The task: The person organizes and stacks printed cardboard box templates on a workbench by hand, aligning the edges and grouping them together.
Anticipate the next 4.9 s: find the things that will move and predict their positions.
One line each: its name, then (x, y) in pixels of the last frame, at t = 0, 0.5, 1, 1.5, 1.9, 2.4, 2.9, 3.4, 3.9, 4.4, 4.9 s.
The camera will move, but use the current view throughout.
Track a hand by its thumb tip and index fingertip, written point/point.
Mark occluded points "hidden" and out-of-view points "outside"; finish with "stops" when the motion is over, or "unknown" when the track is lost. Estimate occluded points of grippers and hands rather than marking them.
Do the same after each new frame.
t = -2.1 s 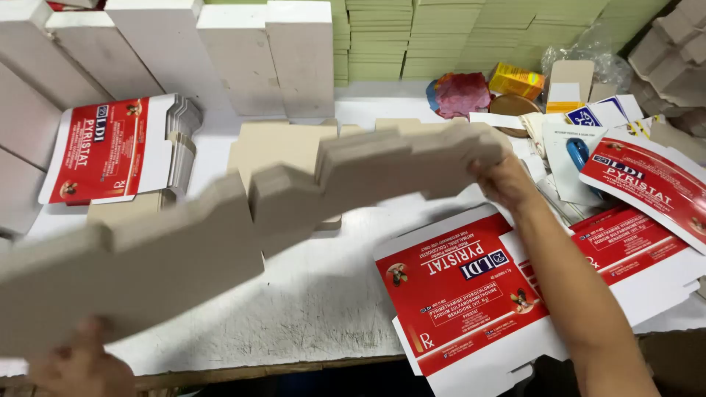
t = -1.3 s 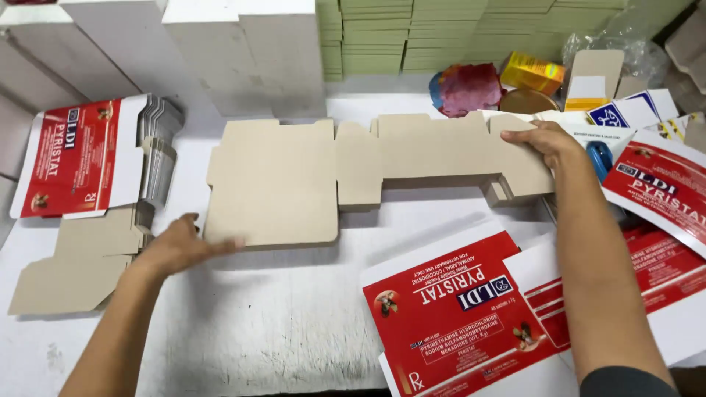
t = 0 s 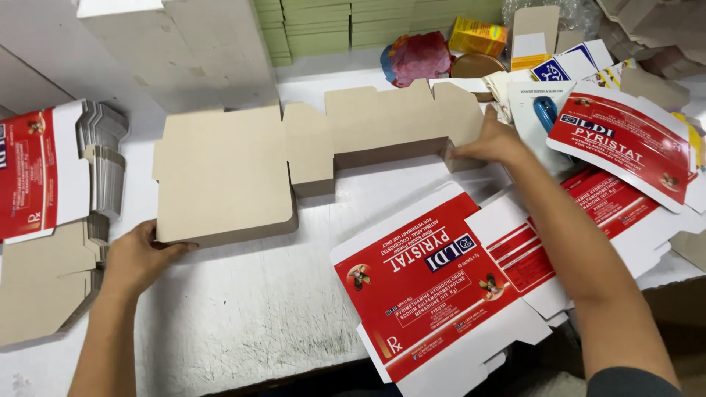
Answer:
first batch of box templates, brown backs: (320, 138) (318, 138) (316, 135) (318, 135) (308, 134) (305, 130) (305, 130) (304, 127) (307, 140) stops
left hand: (192, 250)/(168, 228) (199, 248)/(168, 237) (195, 245)/(165, 233) (197, 239)/(171, 228) (198, 239)/(166, 223) (192, 238)/(159, 227) (196, 235)/(156, 223) (198, 237)/(152, 224) (173, 234)/(137, 218) (159, 235)/(147, 221) (148, 222)/(128, 210)
right hand: (453, 152)/(490, 106) (449, 159)/(489, 122) (450, 157)/(489, 113) (452, 159)/(491, 116) (371, 113)/(398, 67) (202, 115)/(204, 85) (210, 116)/(210, 79) (211, 113)/(214, 90) (223, 97)/(225, 75) (476, 126)/(484, 117) (475, 150)/(488, 121)

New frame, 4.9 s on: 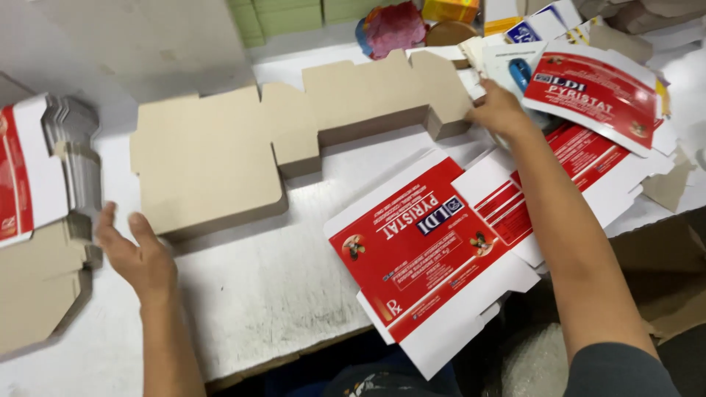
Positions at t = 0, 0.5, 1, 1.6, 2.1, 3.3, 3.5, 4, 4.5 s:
first batch of box templates, brown backs: (303, 124) (279, 114) (285, 119) (280, 117) (287, 106) (285, 96) (289, 113) stops
curled red Pyristat carton piece: (592, 94) (592, 94) (592, 94) (592, 94) (592, 94) (592, 94) (592, 94) (592, 94) (584, 32)
left hand: (142, 210)/(118, 199) (432, 38)/(414, 26) (443, 35)/(415, 50) (428, 21)/(401, 33) (289, 26)/(269, 50) (290, 49)/(267, 57) (268, 58)/(249, 35) (300, 272)/(281, 240) (394, 301)/(368, 268)
right hand: (469, 116)/(481, 85) (455, 131)/(465, 95) (455, 132)/(464, 118) (457, 132)/(468, 111) (449, 86)/(444, 66) (291, 162)/(280, 99) (293, 109)/(297, 57) (529, 147)/(535, 123) (599, 89)/(615, 81)

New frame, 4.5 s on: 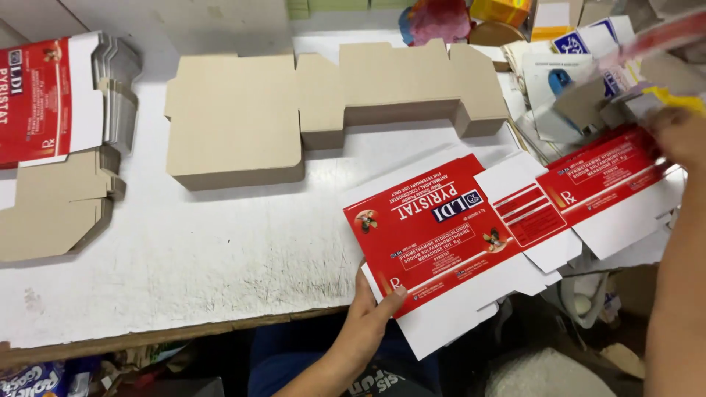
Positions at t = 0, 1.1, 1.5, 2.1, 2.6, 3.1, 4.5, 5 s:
second batch of red box templates, brown backs: (529, 215) (546, 219) (542, 215) (546, 221) (549, 218) (551, 221) (428, 267) (400, 219)
curled red Pyristat carton piece: (645, 55) (526, 58) (526, 58) (568, 44) (655, 107) (645, 108) (653, 146) (653, 146)
left hand: (403, 289)/(380, 254) (421, 281)/(392, 251) (415, 253)/(386, 236) (407, 259)/(389, 240) (407, 260)/(389, 242) (413, 256)/(396, 243) (266, 270)/(266, 260) (140, 292)/(116, 283)
right hand: (650, 119)/(668, 113) (649, 143)/(663, 138) (645, 132)/(666, 130) (580, 69)/(585, 47) (677, 130)/outside (638, 66)/(636, 69) (605, 191)/(615, 191) unknown

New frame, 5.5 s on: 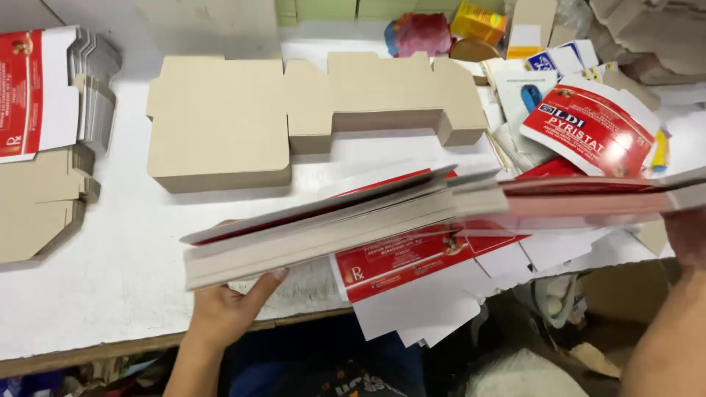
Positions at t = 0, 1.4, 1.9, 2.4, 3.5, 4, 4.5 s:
second batch of red box templates, brown backs: (441, 204) (435, 275) (425, 275) (271, 232) (9, 245) (20, 202) (126, 148)
left hand: (285, 267)/(268, 238) (245, 326)/(240, 309) (262, 295)/(243, 286) (17, 327)/(2, 298) outside outside outside

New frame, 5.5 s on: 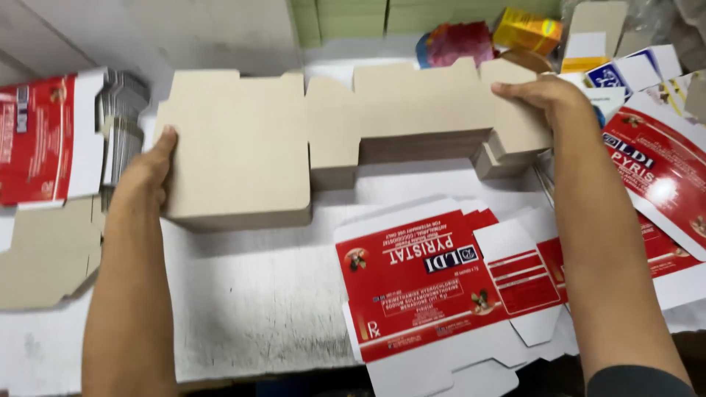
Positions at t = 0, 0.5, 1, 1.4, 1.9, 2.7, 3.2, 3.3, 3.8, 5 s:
left hand: (172, 130)/(169, 160) (195, 239)/(164, 208) (211, 233)/(176, 210) (209, 239)/(175, 214) (202, 228)/(189, 210) (198, 227)/(180, 207) (152, 195)/(167, 194) (168, 193)/(174, 194) (182, 197)/(175, 189) (225, 225)/(195, 209)
right hand: (494, 96)/(512, 99) (493, 101)/(524, 99) (500, 95)/(527, 98) (499, 96)/(517, 99) (530, 175)/(546, 138) (534, 165)/(535, 155) (495, 178)/(550, 131) (493, 169)/(564, 122) (499, 160)/(533, 129) (521, 174)/(530, 161)

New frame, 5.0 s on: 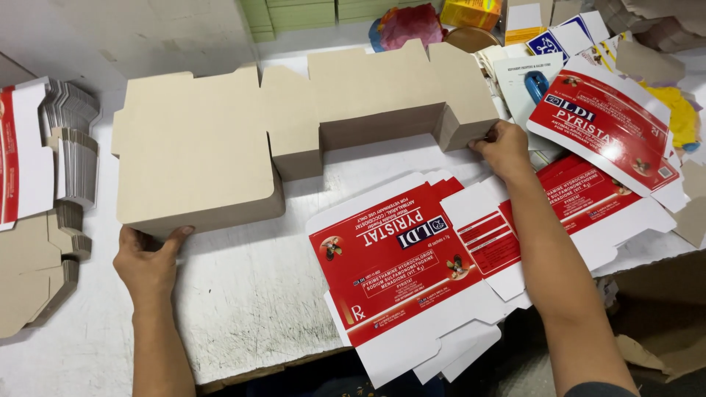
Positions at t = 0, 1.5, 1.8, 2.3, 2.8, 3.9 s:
curled red Pyristat carton piece: (603, 124) (603, 124) (603, 124) (603, 124) (615, 96) (624, 104)
left hand: (188, 229)/(153, 217) (164, 231)/(142, 216) (161, 227)/(140, 215) (121, 234)/(116, 221) (362, 325)/(319, 285) (385, 317)/(381, 306)
right hand: (472, 146)/(478, 133) (473, 139)/(475, 130) (471, 140)/(475, 133) (511, 99)/(502, 98) (607, 138)/(646, 114) (619, 160)/(629, 149)

